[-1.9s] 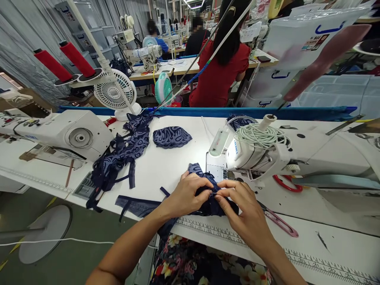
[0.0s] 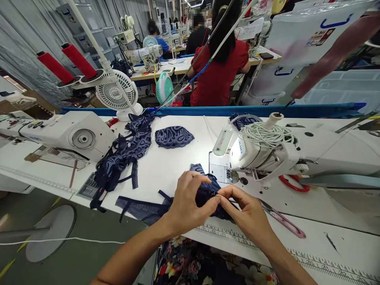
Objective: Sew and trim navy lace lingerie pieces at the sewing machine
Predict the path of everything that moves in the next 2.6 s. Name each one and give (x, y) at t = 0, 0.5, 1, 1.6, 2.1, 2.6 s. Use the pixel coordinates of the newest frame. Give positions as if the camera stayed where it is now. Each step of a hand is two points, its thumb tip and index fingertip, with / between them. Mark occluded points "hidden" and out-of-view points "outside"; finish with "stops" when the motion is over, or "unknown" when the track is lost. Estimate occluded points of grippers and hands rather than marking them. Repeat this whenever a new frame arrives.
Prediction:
navy lace bra: (206, 192) (209, 194) (209, 194) (208, 195) (208, 196) (190, 199)
left hand: (215, 197)/(213, 185) (215, 195)/(214, 194) (214, 192)/(215, 195) (216, 192)/(217, 193) (215, 192)/(216, 196) (190, 181)/(191, 184)
right hand: (219, 195)/(220, 200) (220, 197)/(221, 202) (222, 197)/(221, 196) (223, 196)/(224, 199) (221, 195)/(223, 200) (196, 186)/(199, 193)

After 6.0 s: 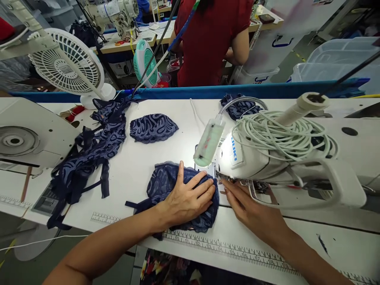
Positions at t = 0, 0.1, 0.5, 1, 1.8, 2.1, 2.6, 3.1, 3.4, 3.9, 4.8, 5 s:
navy lace bra: (178, 196) (180, 195) (181, 190) (182, 189) (182, 186) (182, 187) (177, 187) (177, 185) stops
left hand: (212, 199)/(217, 188) (212, 198)/(218, 187) (214, 192)/(218, 182) (214, 190)/(218, 181) (211, 191)/(218, 182) (211, 191)/(217, 183) (215, 208)/(212, 204) (209, 197)/(212, 194) (213, 202)/(214, 203) (211, 201)/(213, 202) (216, 206)/(218, 206) (214, 203)/(215, 205)

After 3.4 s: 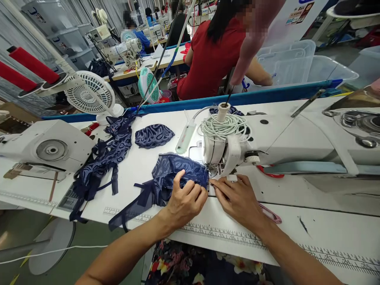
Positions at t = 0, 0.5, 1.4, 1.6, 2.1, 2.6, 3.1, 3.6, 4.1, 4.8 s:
navy lace bra: (172, 179) (173, 178) (174, 178) (174, 178) (174, 177) (174, 177) (175, 177) (175, 176) (173, 170) (177, 175)
left hand: (201, 190)/(202, 191) (199, 190)/(202, 190) (205, 194)/(207, 195) (203, 192)/(205, 195) (203, 193)/(205, 195) (203, 192)/(206, 194) (206, 189)/(208, 190) (205, 182)/(209, 183) (192, 184)/(200, 180) (200, 189)/(204, 192)
right hand: (218, 185)/(210, 180) (216, 185)/(207, 183) (216, 189)/(209, 190) (217, 190)/(210, 192) (218, 186)/(201, 175) (219, 185)/(206, 175) (223, 183)/(213, 177) (225, 182)/(216, 184) (226, 182)/(219, 188) unknown

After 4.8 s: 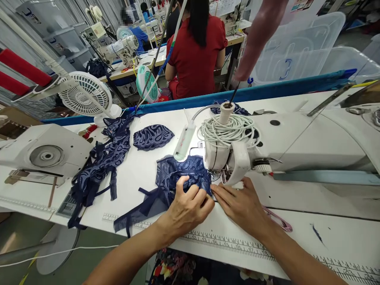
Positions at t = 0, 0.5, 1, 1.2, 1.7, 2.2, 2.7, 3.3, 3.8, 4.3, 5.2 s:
left hand: (202, 195)/(206, 198) (202, 195)/(206, 198) (203, 195)/(206, 197) (206, 196)/(207, 200) (208, 199)/(209, 201) (207, 200)/(210, 199) (209, 196)/(212, 195) (210, 190)/(211, 190) (207, 200)/(209, 197) (214, 211)/(209, 190) (219, 198)/(210, 182)

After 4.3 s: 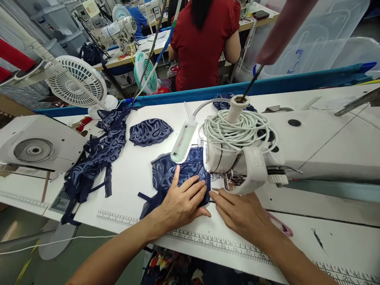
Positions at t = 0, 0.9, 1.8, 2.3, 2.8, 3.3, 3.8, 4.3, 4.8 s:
navy lace bra: (179, 176) (178, 173) (173, 198) (175, 221) (176, 215) (173, 216) (185, 262) (201, 259) (203, 259)
pink thread snips: (279, 224) (279, 224) (279, 224) (279, 224) (279, 224) (279, 224) (279, 224) (279, 224) (260, 214)
left hand: (212, 213)/(208, 190) (218, 199)/(209, 182) (169, 176)/(165, 173) (171, 195)/(168, 201) (161, 192)/(160, 197) (158, 181)/(158, 177) (193, 234)/(196, 217) (215, 239)/(211, 228) (216, 239)/(214, 229)
right hand: (222, 196)/(212, 195) (221, 193)/(220, 197) (229, 218)/(219, 215) (191, 214)/(189, 209) (220, 211)/(217, 202) (199, 213)/(199, 199) (204, 234)/(198, 205) (226, 231)/(220, 204) (266, 220)/(256, 218)

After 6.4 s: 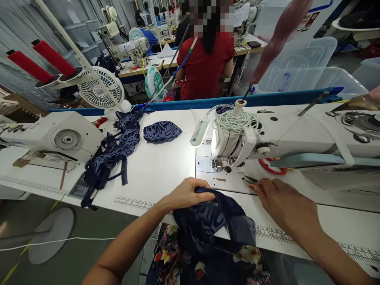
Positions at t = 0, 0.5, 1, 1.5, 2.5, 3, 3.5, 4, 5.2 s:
navy lace bra: (211, 219) (155, 187) (159, 188) (198, 204) (193, 187) (191, 188) (189, 194) (191, 204) (184, 207)
pink thread snips: (256, 184) (272, 190) stops
left hand: (215, 196)/(211, 200) (141, 161)/(147, 164) (131, 163)/(143, 154) (156, 198)/(159, 190) (191, 193)/(187, 177) (189, 191)/(191, 187) (193, 168)/(194, 169) (186, 189)/(186, 186) (192, 184)/(187, 197)
right hand: (253, 185)/(262, 186) (215, 211)/(211, 207) (160, 218)/(161, 205) (246, 196)/(244, 183) (243, 190)/(238, 182) (245, 187)/(241, 181) unknown

